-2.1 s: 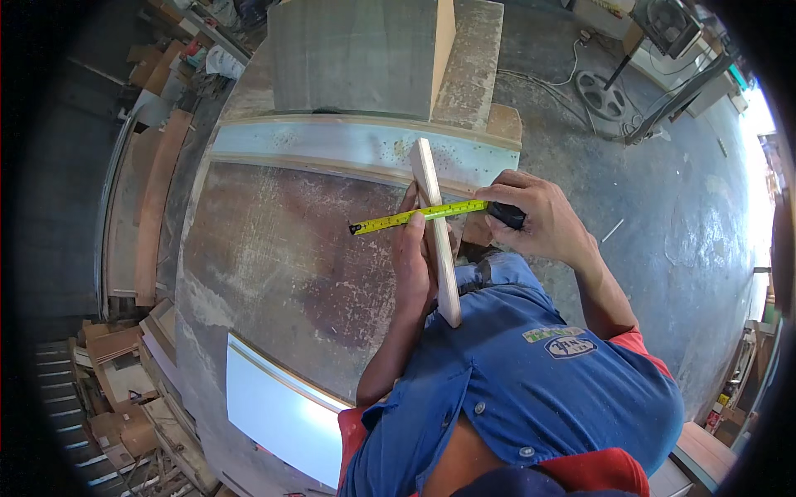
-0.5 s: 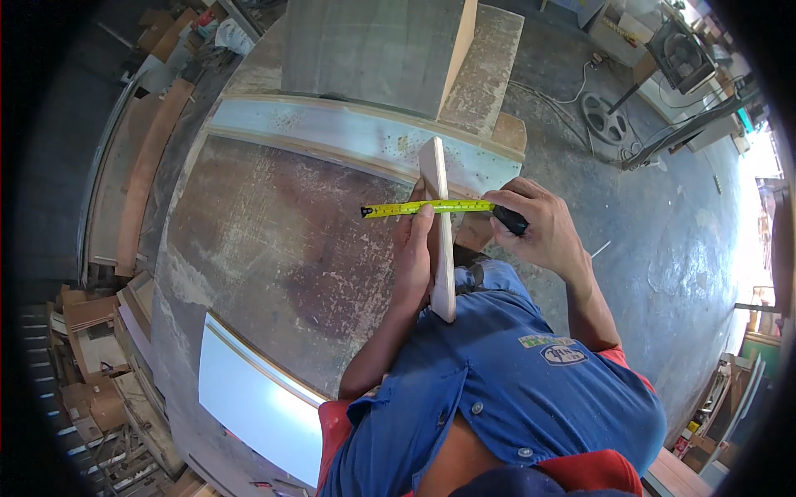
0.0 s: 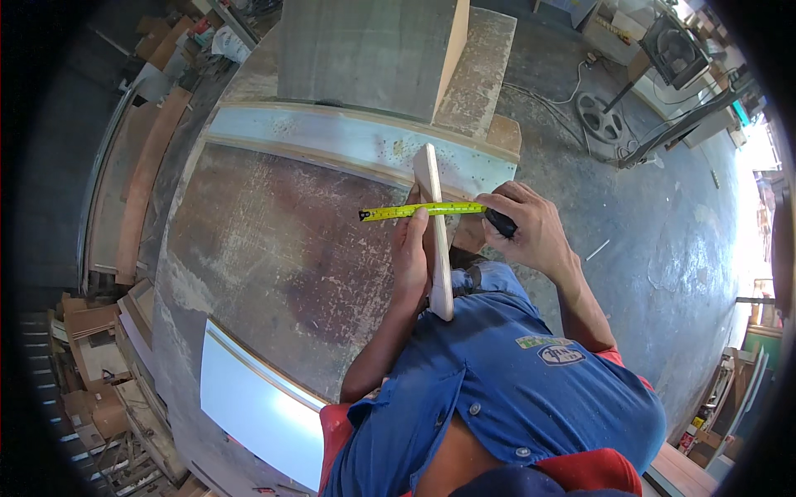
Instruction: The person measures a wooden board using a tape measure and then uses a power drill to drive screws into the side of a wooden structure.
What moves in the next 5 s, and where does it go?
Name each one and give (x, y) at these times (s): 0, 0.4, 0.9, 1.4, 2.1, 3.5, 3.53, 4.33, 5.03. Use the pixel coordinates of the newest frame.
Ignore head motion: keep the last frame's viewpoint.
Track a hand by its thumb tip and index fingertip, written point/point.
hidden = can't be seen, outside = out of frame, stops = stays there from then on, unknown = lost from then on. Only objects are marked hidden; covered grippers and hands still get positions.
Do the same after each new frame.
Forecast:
small pale wooden board: (437, 232) (436, 231) (427, 227) (423, 223) (422, 226) (426, 234) (428, 234) (539, 242) (647, 242)
black tape measure with yellow blade: (500, 222) (500, 227) (493, 222) (488, 220) (486, 219) (493, 224) (494, 224) (607, 250) (702, 293)
left hand: (419, 207)/(424, 192) (417, 212)/(419, 189) (412, 213)/(414, 190) (401, 206)/(417, 202) (401, 207)/(415, 206) (401, 210)/(414, 209) (404, 210)/(416, 208) (548, 214)/(545, 196) (661, 232)/(651, 226)
right hand: (493, 225)/(483, 197) (490, 225)/(484, 198) (486, 227)/(480, 198) (478, 223)/(472, 193) (477, 224)/(471, 193) (484, 230)/(481, 203) (485, 230)/(483, 203) (600, 245)/(602, 227) (702, 288)/(706, 279)

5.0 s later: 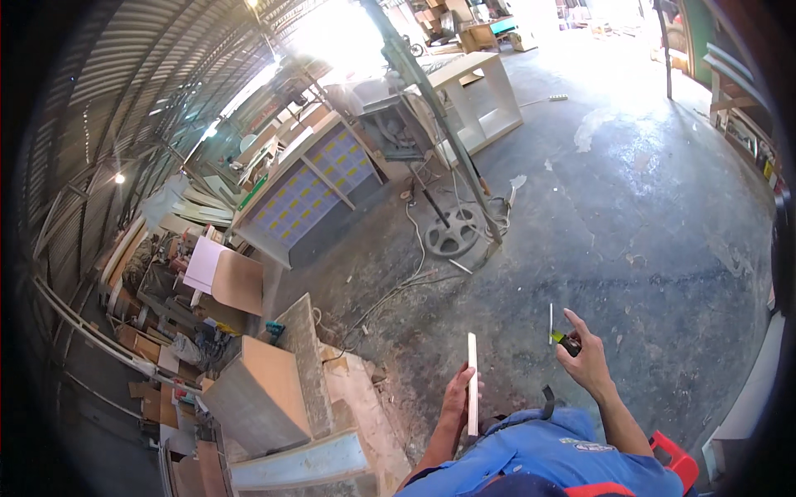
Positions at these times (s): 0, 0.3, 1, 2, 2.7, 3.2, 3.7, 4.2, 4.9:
small pale wooden board: (473, 384) (484, 335) (492, 217) (515, 170) (528, 149) (539, 146) (522, 139) (537, 136) (536, 129)
black tape measure with yellow blade: (568, 344) (571, 306) hidden (607, 215) (556, 146) (556, 136) (569, 125) (562, 109) (558, 107)
left hand: (471, 365)/(473, 359) (483, 315)/(485, 316) (491, 199)/(494, 204) (508, 157)/(506, 165) (522, 136)/(522, 144) (533, 132)/(535, 141) (515, 127)/(515, 135) (532, 124)/(529, 130) (534, 118)/(528, 123)
right hand: (561, 344)/(560, 325) (565, 306)/(565, 296) (587, 345)/(587, 349) (598, 210)/(599, 214) (551, 139)/(549, 141) (552, 136)/(551, 131) (564, 125)/(561, 125) (558, 110)/(553, 106) (554, 107)/(550, 105)

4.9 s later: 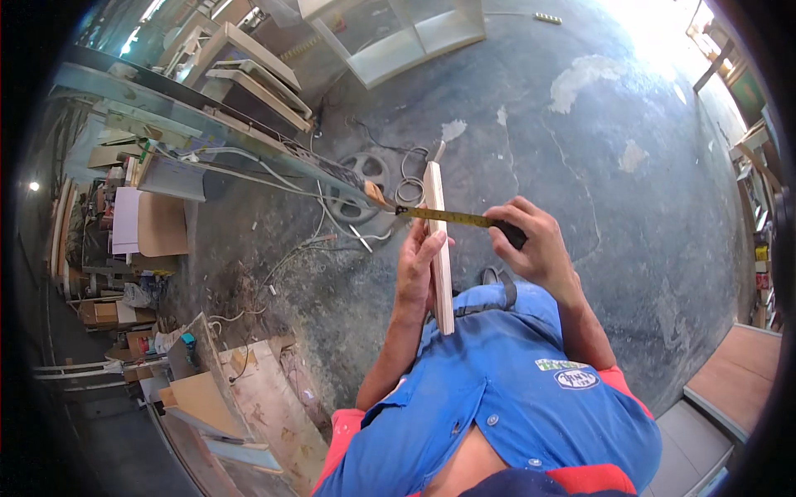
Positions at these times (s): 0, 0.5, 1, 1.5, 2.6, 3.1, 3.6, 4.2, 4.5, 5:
small pale wooden board: (439, 248) (439, 253) (441, 258) (442, 259) (443, 259) (443, 260) (442, 259) (441, 261) (439, 263) (366, 324)
black tape measure with yellow blade: (509, 234) (496, 235) (483, 238) (480, 239) (479, 240) (479, 241) (479, 240) (478, 242) (499, 226) (436, 258)
left hand: (440, 230)/(435, 205) (440, 236)/(428, 211) (445, 244)/(432, 216) (447, 244)/(433, 219) (453, 246)/(435, 220) (453, 248)/(434, 220) (452, 248)/(434, 219) (452, 250)/(433, 223) (442, 250)/(430, 221) (344, 310)/(359, 295)
right hand: (497, 231)/(492, 215) (486, 234)/(481, 221) (475, 239)/(469, 223) (471, 240)/(465, 224) (472, 240)/(464, 226) (473, 240)/(465, 227) (472, 240)/(464, 226) (470, 241)/(463, 228) (483, 227)/(474, 216) (422, 251)/(421, 254)

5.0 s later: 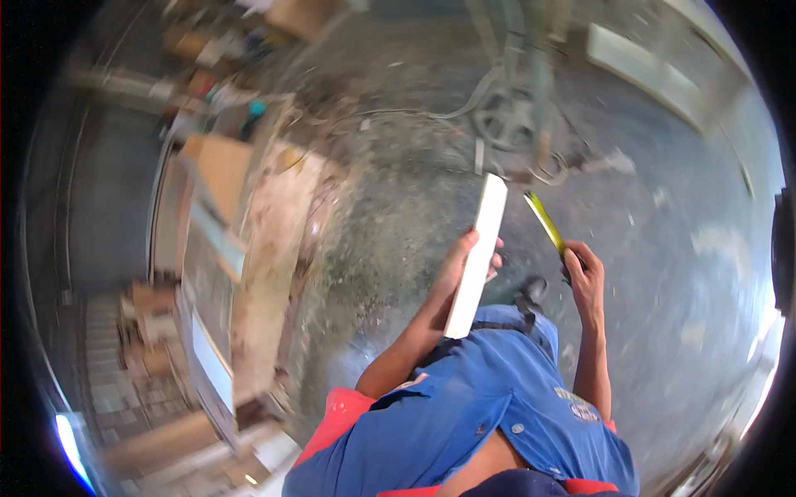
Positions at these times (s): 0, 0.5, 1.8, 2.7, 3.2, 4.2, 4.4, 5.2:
small pale wooden board: (476, 257) (308, 288) (218, 286) (226, 301) (230, 307) stops
black tape measure with yellow blade: (570, 265) (467, 233) (254, 214) (231, 272) (223, 275) stops
left hand: (473, 229)/(492, 227) (308, 268)/(330, 258) (218, 287)/(227, 280) (231, 297)/(228, 307) (233, 296)/(229, 306) (244, 226)/(236, 236) (233, 226)/(229, 236) (198, 149)/(188, 160)
right hand: (567, 248)/(561, 247) (464, 235)/(466, 226) (255, 216)/(260, 213) (227, 280)/(231, 276) (231, 274)/(224, 271) (301, 184)/(303, 184) (294, 170)/(296, 168) (261, 126)/(253, 122)

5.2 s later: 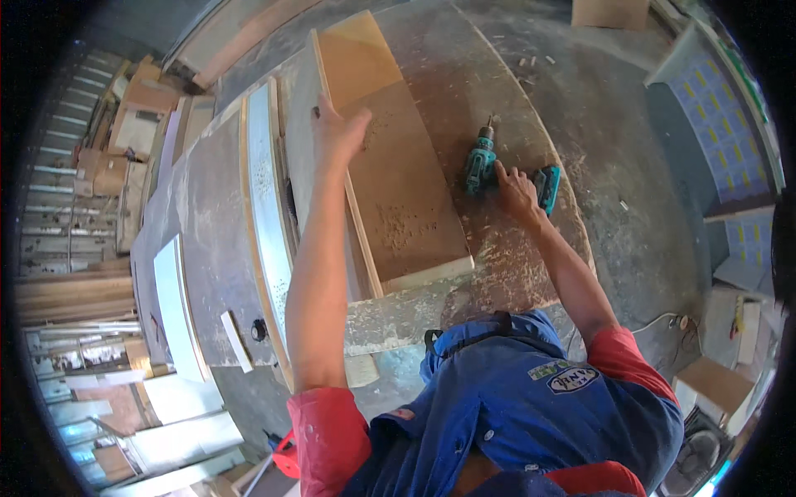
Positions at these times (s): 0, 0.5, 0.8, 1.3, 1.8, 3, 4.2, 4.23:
teal and black cordless drill: (504, 176) (478, 164) (428, 182) (418, 184) (402, 180) (401, 172) (388, 118) (387, 119)
left hand: (365, 109)/(317, 92) (358, 123)/(311, 92) (361, 121)/(313, 92) (367, 121)/(316, 93) (361, 117)/(310, 92) (362, 123)/(314, 100) (337, 135)/(316, 90) (337, 134)/(317, 89)
right hand: (505, 191)/(500, 158) (471, 177)/(474, 159) (419, 193)/(419, 186) (407, 190)/(413, 186) (381, 194)/(402, 189) (377, 184)/(401, 179) (369, 122)/(387, 127) (369, 122)/(387, 127)

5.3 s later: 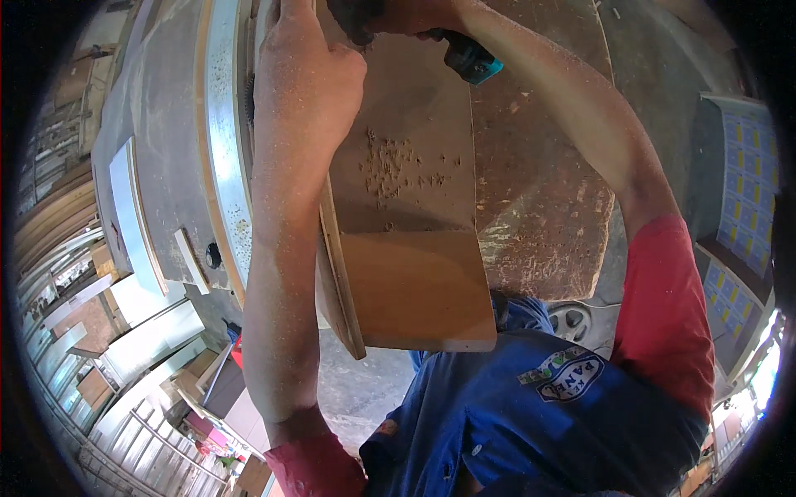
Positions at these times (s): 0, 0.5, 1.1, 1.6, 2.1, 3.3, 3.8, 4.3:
teal and black cordless drill: (408, 27) (390, 21) (423, 21) (586, 261) (522, 254) stops
left hand: (322, 46)/outside (315, 44)/outside (329, 34)/outside (329, 27)/outside outside (352, 0)/outside (347, 4)/outside (348, 8)/outside
right hand: (375, 27)/(404, 30) (360, 30)/(388, 30) (388, 17)/(414, 19) (573, 250)/(599, 221) (515, 257)/(533, 229) (503, 265)/(542, 230) stops

